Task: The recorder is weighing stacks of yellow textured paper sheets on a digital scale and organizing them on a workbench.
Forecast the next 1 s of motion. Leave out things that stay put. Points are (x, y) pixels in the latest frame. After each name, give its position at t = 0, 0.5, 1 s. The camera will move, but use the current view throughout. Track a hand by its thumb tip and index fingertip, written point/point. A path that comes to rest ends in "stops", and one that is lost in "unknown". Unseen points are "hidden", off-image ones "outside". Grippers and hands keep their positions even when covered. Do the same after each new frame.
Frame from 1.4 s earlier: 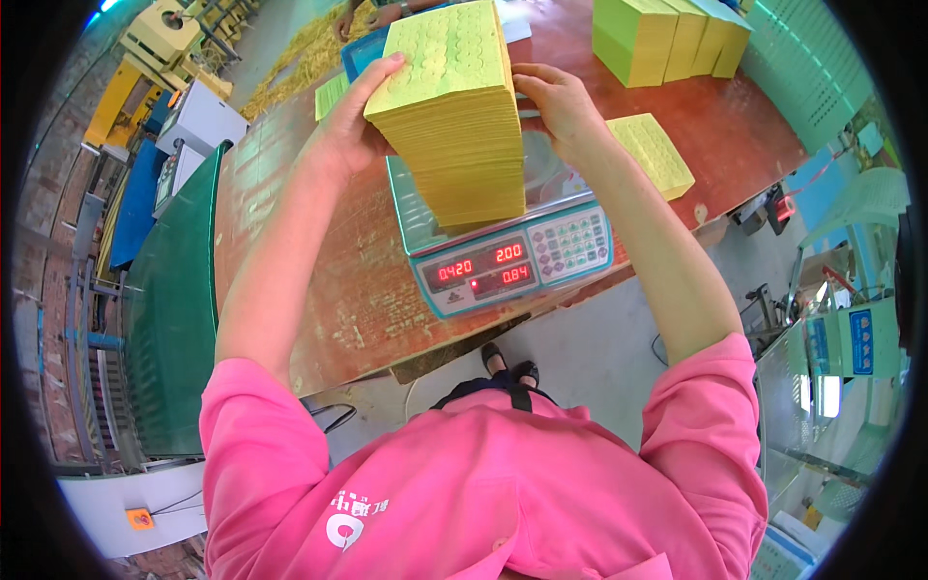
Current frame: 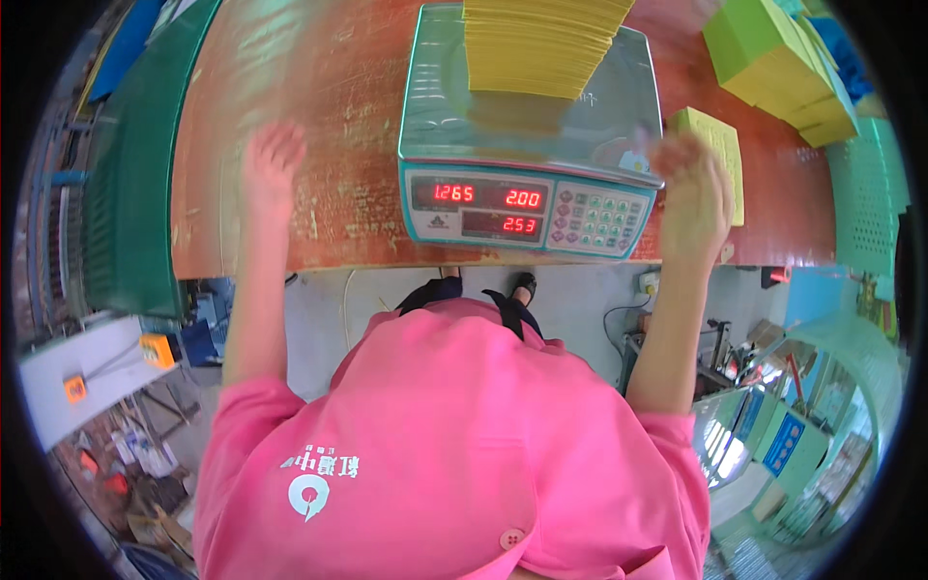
left hand: (256, 136)/(275, 125) (327, 250)/(333, 242) (327, 243)/(328, 238)
right hand: (707, 159)/(683, 133) (658, 235)/(648, 230) (648, 240)/(641, 236)

